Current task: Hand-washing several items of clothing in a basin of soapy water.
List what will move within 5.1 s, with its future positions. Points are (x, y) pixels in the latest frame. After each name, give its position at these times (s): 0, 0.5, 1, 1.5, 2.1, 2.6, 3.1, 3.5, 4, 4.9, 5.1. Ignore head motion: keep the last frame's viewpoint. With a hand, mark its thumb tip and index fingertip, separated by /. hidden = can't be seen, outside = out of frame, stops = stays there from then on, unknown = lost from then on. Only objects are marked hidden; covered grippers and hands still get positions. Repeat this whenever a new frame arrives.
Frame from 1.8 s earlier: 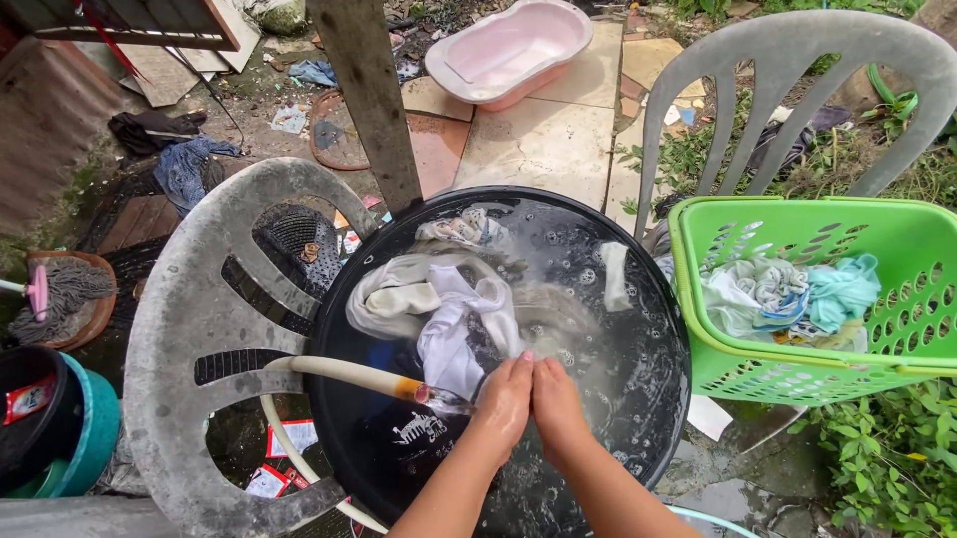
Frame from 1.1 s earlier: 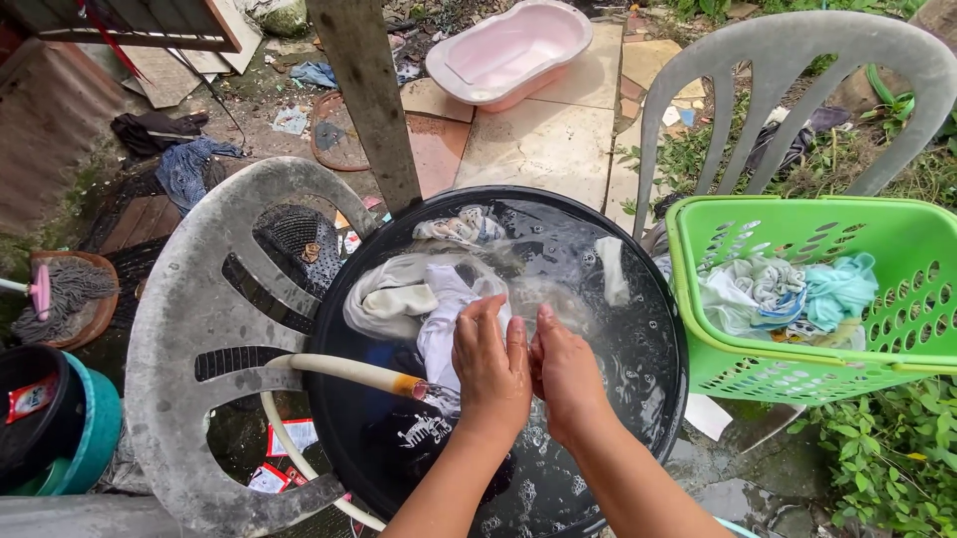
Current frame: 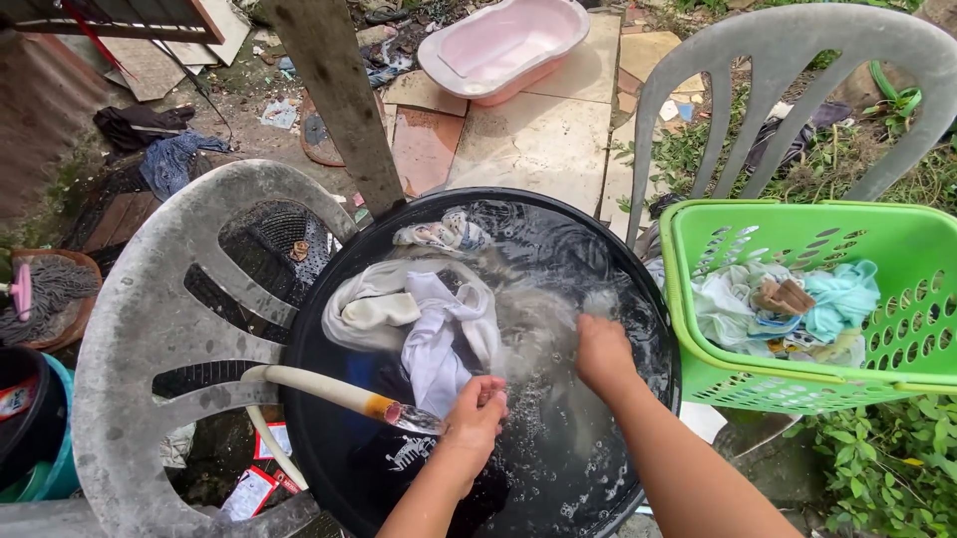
small white sock: (600, 305) (578, 356) (536, 379) (513, 395) (509, 417) (505, 429) (498, 457) (475, 469) (485, 448) (514, 420) (521, 413)
left hand: (503, 396)/(506, 387) (531, 399)/(532, 390) (537, 377)/(536, 384) (499, 386)/(502, 378) (480, 393)/(475, 391) (486, 407)/(484, 400) (484, 418)/(507, 423) (492, 429)/(504, 432) (476, 419)/(484, 422) (511, 412)/(530, 417) (504, 401)/(532, 414)
right hand: (592, 344)/(583, 324) (586, 369)/(586, 354) (546, 395)/(526, 358) (537, 379)/(529, 387) (523, 400)/(523, 387) (523, 402)/(520, 390) (516, 401)/(518, 391) (491, 445)/(508, 448) (517, 430)/(526, 422) (520, 401)/(515, 407) (519, 410)/(510, 397)

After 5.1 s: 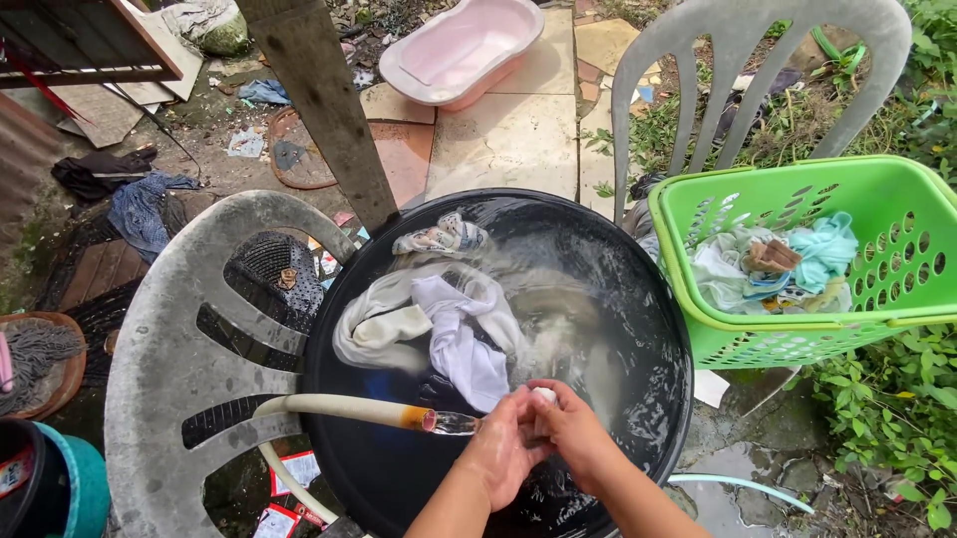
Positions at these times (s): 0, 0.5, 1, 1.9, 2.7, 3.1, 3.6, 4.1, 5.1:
small white sock: (543, 398) hidden hidden (816, 275) stops
cream sock: (390, 326) (390, 326) (364, 327) (561, 402) (548, 449) (543, 406) (660, 348) (855, 252) hidden
pale lavender garment: (462, 341) (462, 341) (462, 341) (462, 341) (462, 341) (462, 341) (466, 350) (467, 360) (591, 421)
left hand: (521, 390)/(549, 398) (505, 317)/(494, 294) (404, 329)/(400, 309) (562, 390)/(561, 394) (552, 415)/(554, 451) (525, 401)/(539, 409) (505, 405)/(494, 377) (469, 371)/(429, 348) (504, 467)/(506, 410)
right hand: (536, 396)/(524, 387) (585, 335)/(589, 383) (713, 260)/(708, 298) (569, 355)/(568, 363) (550, 408)/(567, 426) (540, 409)/(541, 391) (590, 347)/(589, 390) (913, 246)/(875, 247) (547, 441)/(540, 427)

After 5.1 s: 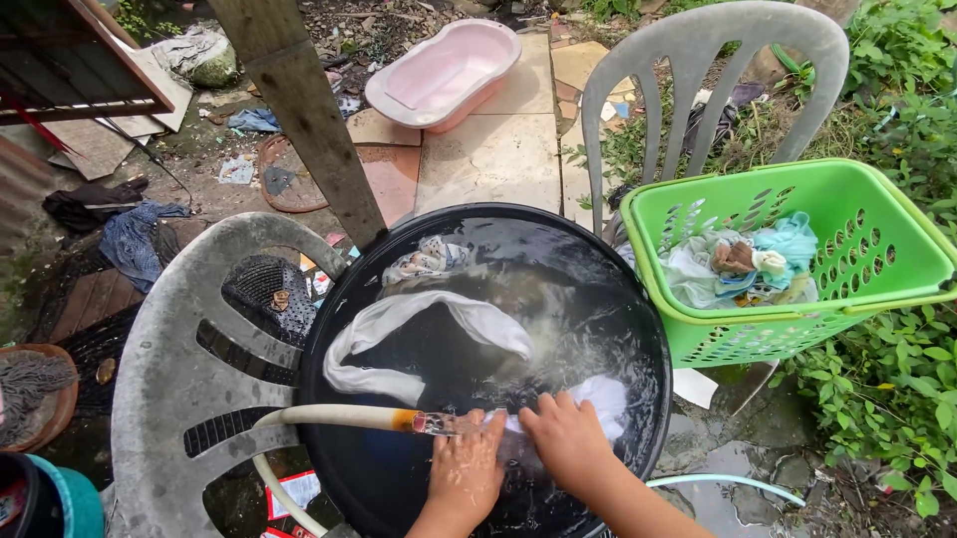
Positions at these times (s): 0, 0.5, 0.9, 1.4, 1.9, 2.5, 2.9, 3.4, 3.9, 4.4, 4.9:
pale lavender garment: (576, 408) (534, 413) (589, 407) (560, 363) (585, 371) (823, 225) (824, 235) stops
long white cloth: (416, 308) (416, 308) (416, 308) (416, 308) (416, 308) (410, 305) (444, 342) (486, 363) (469, 375) (523, 376) (504, 366)
left hand: (501, 464)/(500, 409) (537, 447)/(511, 387) (588, 433)/(593, 372) (547, 367)/(530, 313) (590, 376)/(545, 307) (402, 406)/(390, 394) (519, 394)/(512, 382) (464, 319)/(468, 320) (348, 321)/(357, 323) (528, 369)/(518, 366) (418, 320)/(427, 325)
right hand: (540, 436)/(533, 424) (546, 387)/(531, 381) (606, 353)/(556, 370) (553, 353)/(537, 367) (585, 331)/(569, 341) (703, 274)/(682, 271) (502, 416)/(489, 379) (497, 399)/(490, 381) (540, 360)/(538, 373) (538, 360)/(533, 330) (621, 292)/(612, 302)

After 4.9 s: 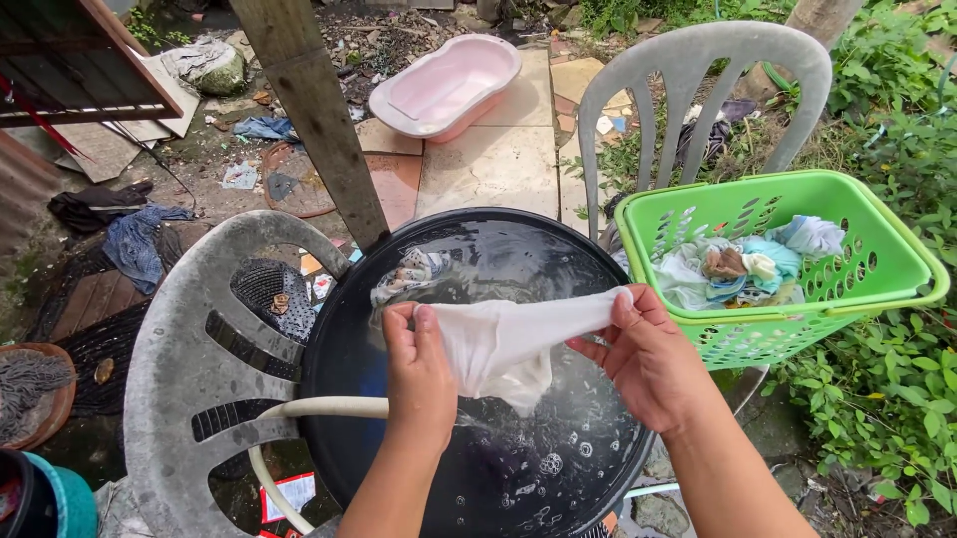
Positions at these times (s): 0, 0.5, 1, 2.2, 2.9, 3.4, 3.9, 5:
long white cloth: (508, 341) (621, 317) (608, 306) (589, 343) (536, 398) (559, 378) (546, 391) (608, 331)
left hand: (424, 311)/(432, 316) (531, 386)/(507, 366) (557, 366)/(534, 340) (547, 367)/(519, 377) (495, 464)/(480, 431) (508, 410)/(495, 374) (521, 388)/(530, 355) (575, 347)/(566, 331)
right hand: (617, 287)/(608, 297) (785, 177)/(769, 186) (673, 246)/(694, 182) (635, 291)/(622, 275) (555, 447)/(556, 441) (621, 316)/(598, 337) (576, 325)/(546, 348) (649, 257)/(655, 275)

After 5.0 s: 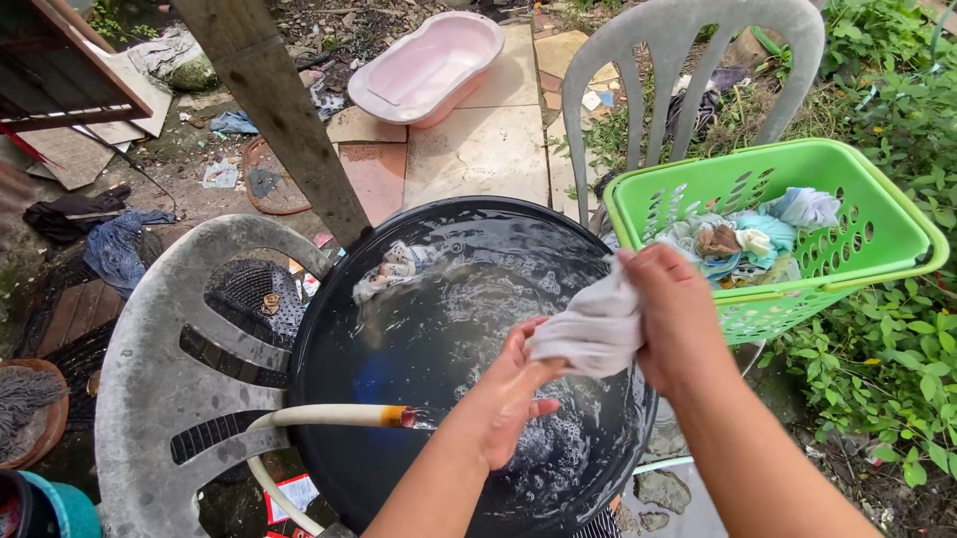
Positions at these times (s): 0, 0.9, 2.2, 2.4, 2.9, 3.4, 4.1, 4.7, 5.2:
long white cloth: (592, 329) (718, 243) stops
dark navy garment: hidden (535, 422) (523, 411) (505, 415) (546, 378) (568, 391) (517, 369) (700, 235) (733, 197)
left hand: (557, 350)/(548, 332) (524, 435)/(518, 419) (489, 444)/(465, 411) (480, 452)/(448, 424) (533, 402)/(518, 368) (608, 420)/(580, 349) (496, 349)/(486, 340) (537, 310)/(509, 285) (500, 462)/(484, 420)
right hand: (628, 252)/(635, 271) (550, 438)/(537, 394) (556, 452)/(560, 439) (547, 448)/(550, 439) (593, 342)/(572, 355) (575, 330)/(553, 351) (503, 355)/(527, 366) (766, 227)/(731, 223) (541, 331)/(543, 318)

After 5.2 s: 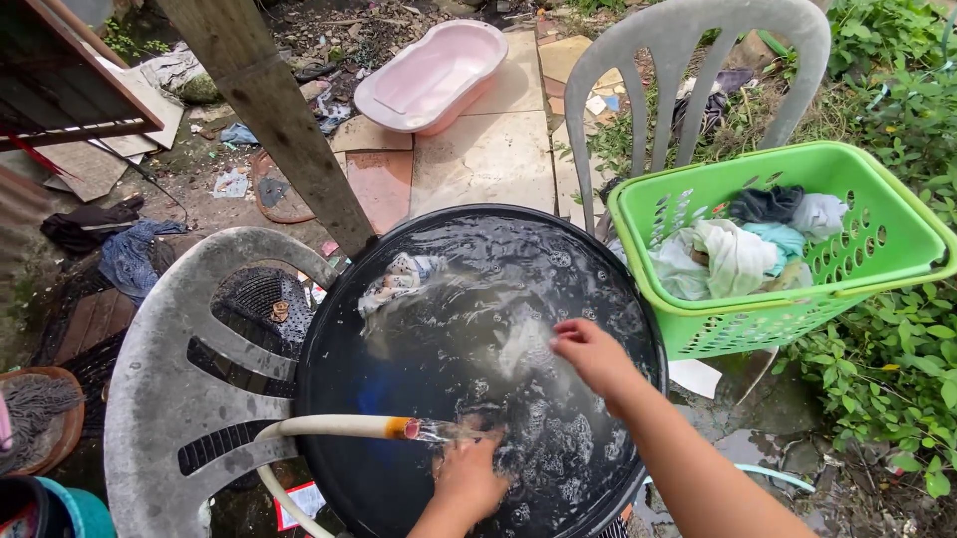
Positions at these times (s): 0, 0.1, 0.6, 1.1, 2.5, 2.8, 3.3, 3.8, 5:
white striped garment with red print: hidden hidden (499, 441) (543, 380) (484, 435) (504, 408) (504, 396) (511, 414) (558, 414)
left hand: (511, 480)/(495, 435) (500, 504)/(491, 452) (502, 491)/(482, 436) (504, 407)/(497, 393) (465, 446)/(447, 413) (490, 457)/(475, 393) (468, 437)/(452, 379) (481, 468)/(461, 425) (546, 448)/(552, 378)
right hand: (553, 346)/(554, 331) (541, 393)/(523, 348) (515, 439)/(536, 425) (555, 341)/(585, 347) (539, 445)/(536, 430) (575, 398)/(537, 356) (576, 374)/(542, 338) (558, 444)/(542, 409) (590, 336)/(552, 358)

